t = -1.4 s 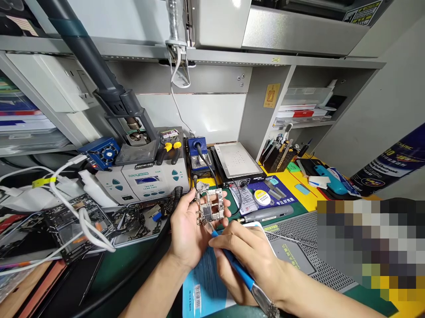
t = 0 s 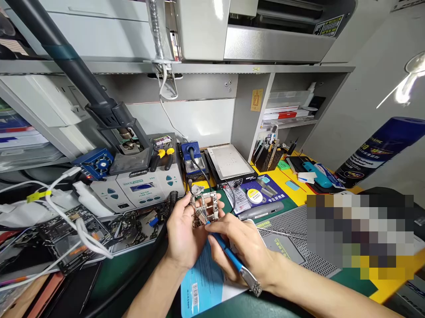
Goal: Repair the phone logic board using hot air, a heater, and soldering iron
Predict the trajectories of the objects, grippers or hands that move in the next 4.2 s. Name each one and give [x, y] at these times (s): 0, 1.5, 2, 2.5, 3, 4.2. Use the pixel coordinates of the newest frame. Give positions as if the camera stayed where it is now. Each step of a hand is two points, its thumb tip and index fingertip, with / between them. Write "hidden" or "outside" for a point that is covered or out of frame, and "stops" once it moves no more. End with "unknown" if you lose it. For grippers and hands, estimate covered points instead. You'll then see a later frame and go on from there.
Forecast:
blue-handled scraper knife: [229, 253] [231, 252] [233, 252] [243, 242] [249, 233] [253, 233]
right hand: [214, 243]/[207, 234] [216, 244]/[205, 237] [217, 243]/[205, 236] [225, 231]/[215, 225] [227, 218]/[223, 216] [233, 216]/[228, 220]

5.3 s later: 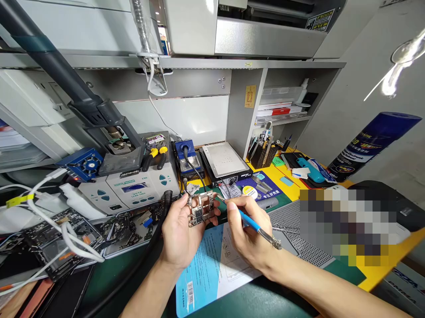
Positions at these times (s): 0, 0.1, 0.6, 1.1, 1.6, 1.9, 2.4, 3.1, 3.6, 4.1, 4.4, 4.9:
blue-handled scraper knife: [250, 221] [250, 220] [253, 202] [247, 215] [249, 216] [246, 221] [246, 243] [243, 243] [241, 240] [235, 236] [231, 231] [228, 246]
left hand: [191, 193]/[214, 194] [190, 193]/[214, 194] [189, 194]/[211, 193] [190, 194]/[211, 194] [188, 194]/[211, 194] [186, 193]/[210, 193] [186, 192]/[210, 195] [186, 193]/[211, 194] [186, 193]/[210, 194] [187, 194]/[208, 193] [188, 195]/[205, 192] [186, 197]/[207, 197]
right hand: [231, 206]/[228, 212] [231, 205]/[229, 213] [233, 199]/[228, 195] [224, 211]/[219, 205] [228, 210]/[223, 211] [227, 216]/[221, 217] [226, 233]/[219, 230] [226, 231]/[218, 229] [226, 228]/[217, 226] [224, 228]/[214, 217] [221, 221]/[209, 214] [219, 243]/[209, 232]

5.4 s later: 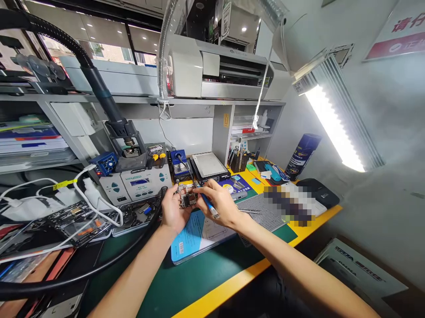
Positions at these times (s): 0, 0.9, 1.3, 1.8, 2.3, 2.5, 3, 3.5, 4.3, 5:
blue-handled scraper knife: [208, 203] [213, 187] [220, 182] [212, 184] [206, 186] [212, 184] [206, 191] [206, 193] [204, 199] [206, 195]
right hand: [200, 199]/[193, 191] [198, 185]/[198, 185] [206, 183]/[206, 183] [198, 185]/[198, 185] [195, 187]/[193, 187] [198, 185]/[198, 185] [193, 192]/[191, 192] [195, 193]/[193, 194] [194, 200]/[192, 202] [196, 197]/[193, 198]

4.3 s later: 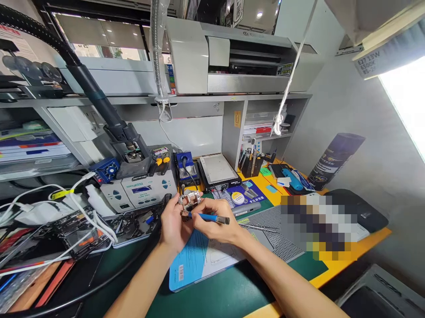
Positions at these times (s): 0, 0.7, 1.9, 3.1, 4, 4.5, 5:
blue-handled scraper knife: [208, 217] [211, 211] [210, 218] [214, 211] [220, 196] [221, 193] [220, 196]
left hand: [183, 196]/[194, 190] [181, 195]/[198, 192] [180, 196]/[198, 193] [178, 196]/[197, 193] [179, 195]/[197, 195] [182, 194]/[201, 195] [182, 194]/[200, 196]
right hand: [196, 218]/[194, 220] [199, 213]/[195, 215] [197, 219]/[193, 222] [202, 218]/[199, 218] [210, 205]/[209, 204] [211, 202]/[208, 201] [210, 199]/[205, 198]

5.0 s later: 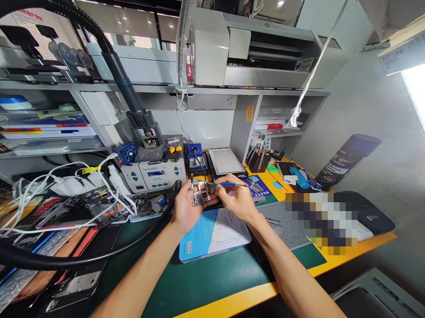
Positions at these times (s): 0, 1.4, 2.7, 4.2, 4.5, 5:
blue-handled scraper knife: [229, 185] [226, 194] [226, 195] [227, 198] [225, 197] [226, 203]
right hand: [219, 186]/[215, 185] [219, 193]/[211, 194] [220, 195]/[212, 198] [217, 198]/[211, 202] [216, 194]/[207, 191] [216, 202]/[213, 210]

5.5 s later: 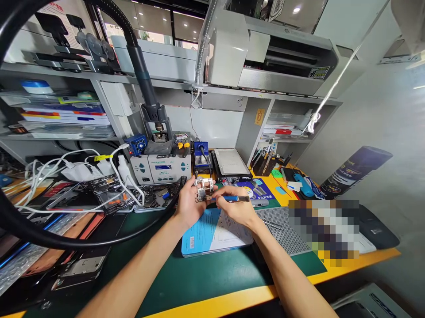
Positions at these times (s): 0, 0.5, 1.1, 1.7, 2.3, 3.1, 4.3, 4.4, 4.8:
blue-handled scraper knife: [230, 199] [227, 200] [227, 199] [228, 199] [225, 197] [234, 185] [258, 179] [259, 179] [232, 190]
left hand: [196, 177]/[212, 180] [197, 178]/[211, 180] [197, 177]/[210, 180] [197, 177]/[211, 181] [199, 177]/[209, 182] [202, 178]/[216, 182] [208, 183]/[211, 187] [209, 184]/[214, 185] [205, 183]/[215, 182]
right hand: [218, 198]/[212, 200] [214, 199]/[207, 198] [213, 196]/[207, 196] [214, 195]/[210, 195] [209, 195]/[206, 191] [219, 183]/[218, 182] [243, 175]/[242, 176] [244, 175]/[243, 176] [219, 194]/[219, 195]

